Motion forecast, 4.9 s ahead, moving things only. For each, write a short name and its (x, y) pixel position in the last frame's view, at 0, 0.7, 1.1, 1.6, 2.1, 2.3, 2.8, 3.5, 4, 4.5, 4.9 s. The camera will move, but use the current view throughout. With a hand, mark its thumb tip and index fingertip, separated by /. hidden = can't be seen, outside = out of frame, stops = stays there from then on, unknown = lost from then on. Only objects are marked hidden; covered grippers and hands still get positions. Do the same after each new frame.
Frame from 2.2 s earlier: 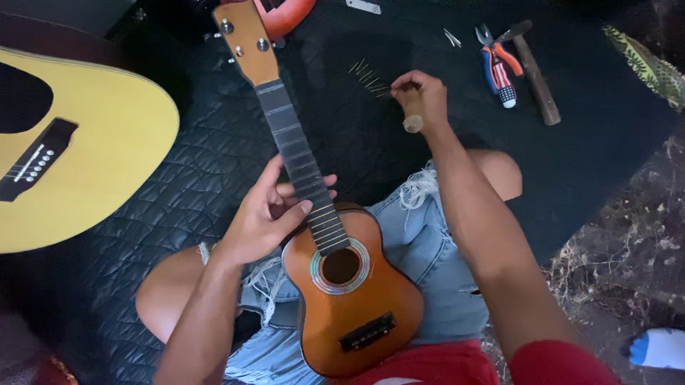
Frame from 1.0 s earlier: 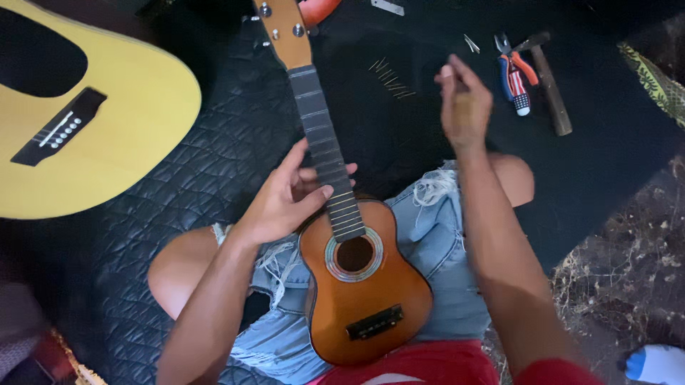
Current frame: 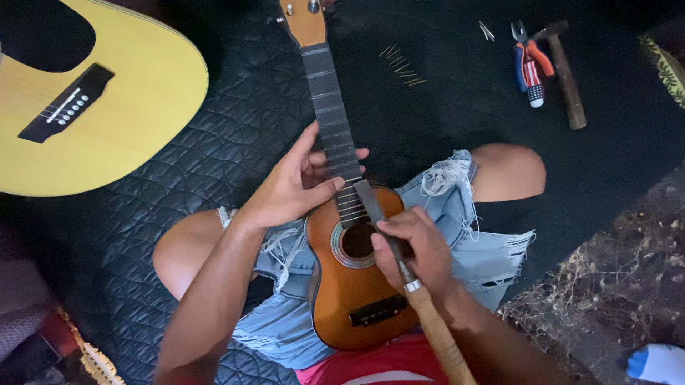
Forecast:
wooden-handled chisel: (411, 283) (398, 287) (397, 289) (398, 289) (393, 293) (399, 292) (393, 291) (390, 292) (382, 291) stops
left hand: (349, 185)/(332, 110) (345, 184)/(335, 116) (342, 184)/(344, 124) (342, 185)/(344, 125) (342, 188)/(344, 126) (343, 187)/(345, 125) (342, 185)/(342, 121) (337, 188)/(340, 120) stops
right hand: (372, 234)/(376, 227) (364, 241)/(370, 231) (362, 244)/(370, 229) (362, 236)/(366, 243) (362, 242)/(369, 243) (363, 241)/(367, 243) (359, 246)/(368, 241) (354, 240)/(359, 243) (351, 245)/(360, 244) (348, 247)/(360, 246) (348, 245)/(359, 256)

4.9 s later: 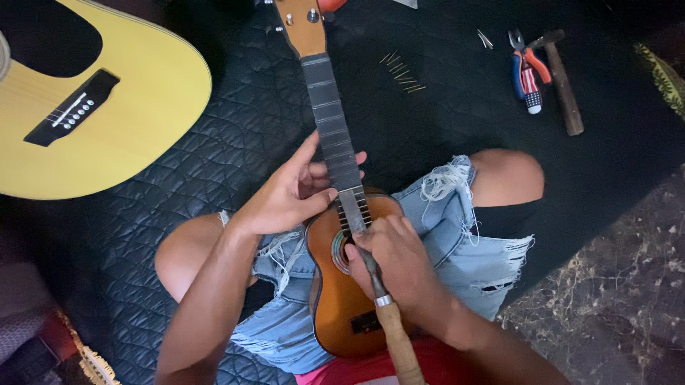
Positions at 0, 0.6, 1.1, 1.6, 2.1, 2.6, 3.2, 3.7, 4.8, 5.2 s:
wooden-handled chisel: (383, 299) (382, 300) (382, 295) (383, 293) (419, 264) (397, 243) (414, 294) (392, 290) (418, 278) (402, 237)
right hand: (348, 249)/(359, 260) (347, 250)/(357, 256) (349, 251)/(359, 255) (348, 251)/(356, 246) (385, 222)/(383, 201) (360, 192)/(363, 186) (371, 244)/(367, 230) (355, 243)/(346, 227) (380, 228)/(380, 217) (361, 191)/(363, 176)

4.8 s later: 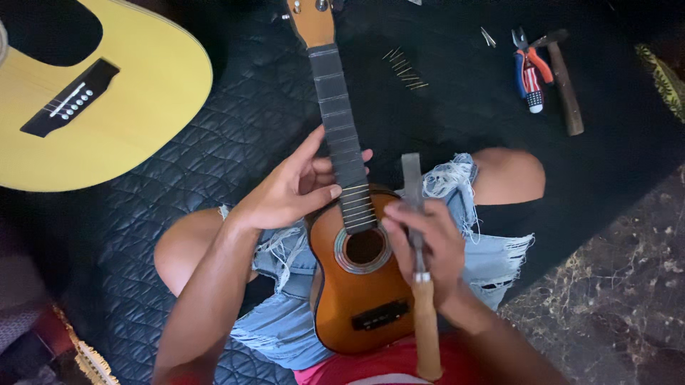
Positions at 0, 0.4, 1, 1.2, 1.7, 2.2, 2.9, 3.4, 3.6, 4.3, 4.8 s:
wooden-handled chisel: (422, 275) (407, 234) (411, 242) (404, 246) (429, 244) (479, 91) (436, 99) (442, 97) (448, 94) (489, 119) (466, 235)
thin brass fret wire: (354, 186) (353, 184) (353, 188) (347, 190) (407, 115) (447, 66) (428, 86) (424, 86) stops
left hand: (340, 192)/(336, 111) (340, 193)/(337, 114) (340, 198)/(336, 118) (337, 197)/(336, 118) (335, 195)/(334, 114) (344, 182)/(348, 124) (343, 180)/(345, 122) (343, 180)/(346, 124) (342, 180)/(344, 123) (344, 182)/(347, 123) (348, 188)/(343, 119)
right hand: (384, 225)/(384, 213) (366, 187)/(369, 172) (364, 193)/(362, 183) (358, 195)/(353, 186) (380, 189)/(387, 178) (450, 67)/(465, 46) (431, 87)/(434, 72) (441, 84)/(439, 73) (447, 79)/(445, 68) (467, 77)/(461, 57) (442, 192)/(420, 161)

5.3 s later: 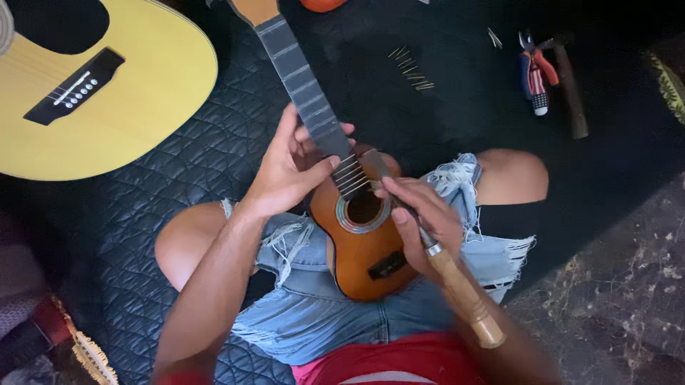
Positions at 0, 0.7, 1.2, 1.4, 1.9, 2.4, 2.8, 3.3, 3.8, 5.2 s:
wooden-handled chisel: (433, 249) (410, 255) (406, 255) (409, 255) (390, 273) (405, 258) (418, 249) (416, 256) (409, 258) (404, 255)
left hand: (339, 164)/(315, 91) (337, 168)/(327, 98) stops
right hand: (399, 205)/(388, 182) (374, 211)/(364, 196) (366, 212)/(359, 196) (368, 214)/(360, 195) (351, 228)/(349, 206) (365, 216)/(361, 199) (375, 209)/(362, 195) (374, 213)/(361, 200) (374, 216)/(360, 202) (371, 218)/(359, 204)

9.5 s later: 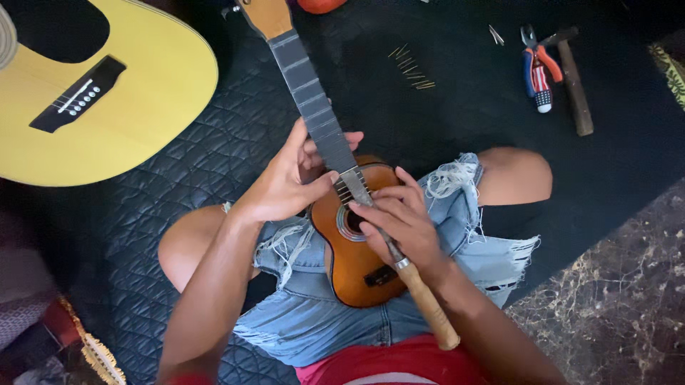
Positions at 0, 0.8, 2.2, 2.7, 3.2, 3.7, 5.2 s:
wooden-handled chisel: (401, 262) (404, 258) (395, 265) (427, 257) (398, 217) (394, 218) (487, 90)
thin brass fret wire: hidden hidden hidden (345, 171) (346, 170) (347, 174) (447, 68)
left hand: (334, 176)/(328, 101) (334, 174)/(327, 100) (330, 181)/(328, 100) (331, 178)/(327, 99) (334, 180)/(330, 102) (334, 180)/(331, 102) (338, 175)/(339, 118)
right hand: (365, 222)/(354, 206) (366, 219)/(356, 202) (359, 227)/(347, 210) (392, 241)/(376, 209) (363, 174)/(374, 163) (356, 173)/(365, 163) (456, 66)/(469, 48)

